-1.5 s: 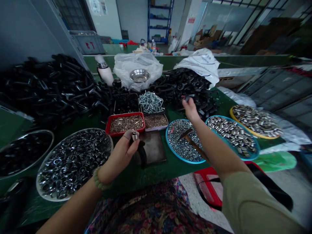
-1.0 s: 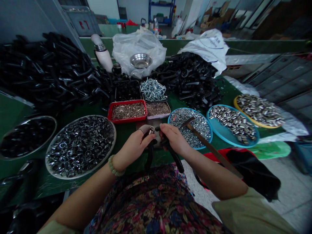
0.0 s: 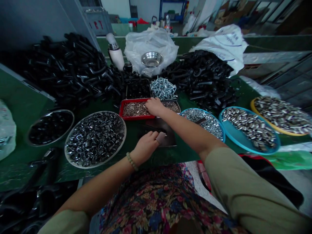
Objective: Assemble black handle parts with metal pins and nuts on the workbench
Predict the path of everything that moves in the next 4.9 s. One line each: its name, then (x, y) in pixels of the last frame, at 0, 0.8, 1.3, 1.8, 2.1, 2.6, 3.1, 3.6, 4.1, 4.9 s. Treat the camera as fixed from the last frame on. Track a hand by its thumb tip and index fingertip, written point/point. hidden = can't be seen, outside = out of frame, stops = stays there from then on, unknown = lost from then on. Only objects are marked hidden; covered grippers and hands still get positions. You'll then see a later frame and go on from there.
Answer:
black handle with metal nut: (145, 132) (154, 140) (154, 140) (156, 139) (158, 139) (158, 139) (158, 139) (158, 139) (156, 131) (154, 136)
black lever handle: (151, 127) (156, 130) (155, 130) (160, 129) (163, 129) (163, 129) (162, 129) (161, 128) (162, 138) (163, 137)
wooden-handled hammer: (201, 122) (201, 122) (201, 122) (201, 122) (204, 127) (203, 129) (180, 134) (192, 129) (220, 146) (220, 146)
left hand: (157, 144)/(162, 141) (140, 107)/(141, 105) (142, 107)/(143, 105) (157, 125)/(157, 124) (159, 131)/(161, 129) (158, 131)/(160, 129) (153, 140)/(158, 132) (153, 140)/(159, 133) (155, 135)/(155, 136) (166, 104)/(166, 106)
right hand: (147, 109)/(147, 108) (170, 131)/(172, 134) (170, 133)/(169, 133) (169, 133)/(169, 133) (197, 131)/(201, 130) (202, 133)/(203, 130) (181, 140)/(177, 135) (191, 133)/(189, 126) (172, 112)/(172, 110) (170, 112)/(167, 112)

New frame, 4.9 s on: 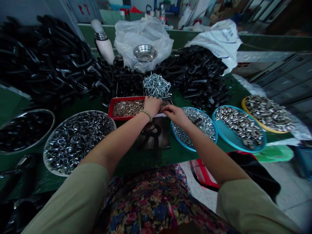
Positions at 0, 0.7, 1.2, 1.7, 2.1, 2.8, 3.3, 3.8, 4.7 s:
black handle with metal nut: (147, 136) (146, 136) (147, 134) (151, 134) (153, 135) (152, 133) (151, 131) (152, 132) (149, 137)
black lever handle: (156, 137) (155, 141) (155, 144) (156, 142) (156, 143) (160, 142) (158, 140) (159, 141) (160, 141)
wooden-handled hammer: (198, 124) (198, 124) (198, 124) (198, 124) (201, 132) (198, 131) (167, 126) (166, 128) (188, 134)
left hand: (159, 102)/(159, 104) (151, 120)/(152, 117) (150, 132)/(151, 132) (150, 136)/(150, 135) (151, 137)/(151, 136) (152, 142)/(154, 135) (151, 143)/(154, 135) (151, 144)/(153, 135) (160, 107)/(162, 106)
right hand: (163, 111)/(160, 110) (154, 125)/(154, 124) (157, 129)/(154, 127) (182, 129)/(178, 123) (202, 136)/(201, 133) (199, 136)/(198, 129) (167, 131)/(163, 123) (167, 133)/(162, 124) (186, 134)/(183, 125)

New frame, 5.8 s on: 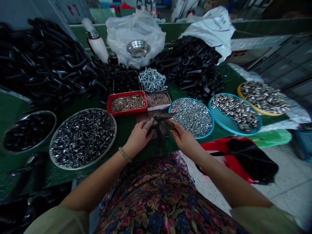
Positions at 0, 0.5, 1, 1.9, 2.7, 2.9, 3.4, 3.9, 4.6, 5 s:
black handle with metal nut: (151, 125) (148, 128) (149, 129) (158, 133) (102, 142) (76, 152) (1, 183) (17, 175) stops
black lever handle: (160, 136) (159, 133) (159, 132) (171, 137) (106, 133) (84, 145) (22, 178) (34, 172) stops
wooden-handled hammer: (172, 127) (172, 129) (213, 136) stops
silver bolt: hidden hidden hidden hidden hidden hidden hidden (145, 108) (165, 120) (150, 111)
left hand: (152, 133)/(153, 124) (143, 143)/(147, 134) (56, 120)/(54, 121) (145, 126)/(144, 123) (101, 138)/(100, 132) unknown
right hand: (172, 131)/(168, 120) (169, 133)/(164, 126) (171, 128)/(176, 128) (168, 128)/(167, 135) (145, 101)/(145, 103) (158, 81)/(159, 82) (140, 84)/(143, 84) (144, 109)/(145, 107) (166, 122)/(164, 120) (149, 113)/(150, 113)

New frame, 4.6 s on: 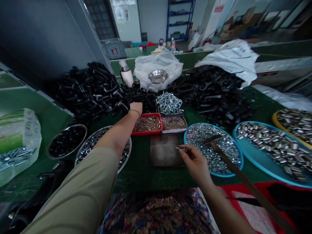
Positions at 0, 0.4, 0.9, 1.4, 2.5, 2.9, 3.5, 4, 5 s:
silver bolt: (180, 149) (165, 138) (155, 155) (163, 166) (152, 159) (154, 164) (207, 167) (226, 171) (179, 158)
small black plastic sleeve: hidden (161, 134) (158, 146) (155, 160) (157, 164) (157, 173) (212, 176) (230, 174) (188, 164)
left hand: (144, 106)/(142, 104) (159, 131)/(159, 128) (128, 150)/(129, 144) (155, 161)/(156, 155) (125, 150)/(129, 146) (131, 147)/(131, 145) (210, 171)/(204, 152) (203, 152)/(209, 153) (168, 155)/(174, 159)
right hand: (181, 151)/(179, 148) (163, 139)/(164, 139) (154, 156)/(157, 157) (162, 168)/(160, 164) (157, 165)/(156, 161) (160, 176)/(154, 172) (216, 183)/(210, 164) (232, 177)/(228, 169) (186, 167)/(182, 157)

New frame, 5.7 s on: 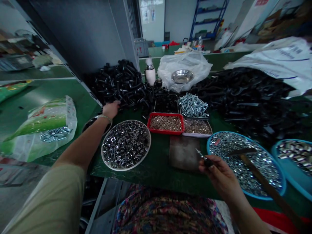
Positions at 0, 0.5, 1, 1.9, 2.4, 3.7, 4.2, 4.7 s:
wooden-handled hammer: (269, 189) (269, 189) (269, 189) (269, 189) (269, 189) (269, 189) (249, 161) (210, 158)
small black plastic sleeve: (208, 162) (213, 162) (199, 163) (202, 183) (197, 176) hidden hidden hidden
black angled handle body: hidden (111, 110) (137, 118) (189, 171) (186, 166) (186, 155) stops
right hand: (209, 164)/(207, 159) (216, 162)/(213, 157) (203, 167)/(196, 158) (207, 186)/(201, 171) (198, 179)/(194, 167) (192, 149)/(191, 151) (233, 160)/(237, 154) (207, 162)/(200, 150)

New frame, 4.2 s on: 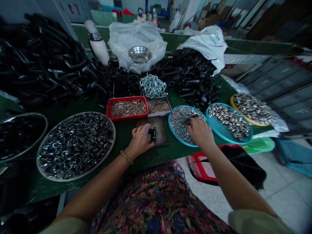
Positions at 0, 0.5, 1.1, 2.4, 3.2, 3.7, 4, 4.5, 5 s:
wooden-handled hammer: (194, 123) (170, 130) (196, 125) (210, 142) stops
black angled handle body: (152, 134) (152, 133) (152, 134) (155, 125) (152, 132) (150, 128) (151, 130) (155, 132) (153, 135)
left hand: (152, 140)/(152, 127) (152, 140)/(151, 125) (152, 139)/(154, 126) (160, 124)/(149, 113) (150, 121)/(145, 117) (156, 129)/(146, 118) (157, 131)/(146, 118) (158, 133)/(151, 120) (161, 135)/(149, 121)
right hand: (185, 125)/(188, 120) (167, 133)/(161, 125) (192, 128)/(192, 121) (231, 135)/(230, 133) (235, 138)/(235, 135) (238, 132)/(238, 132) (235, 123)/(232, 123) (221, 125)/(221, 123) (216, 120)/(218, 122)

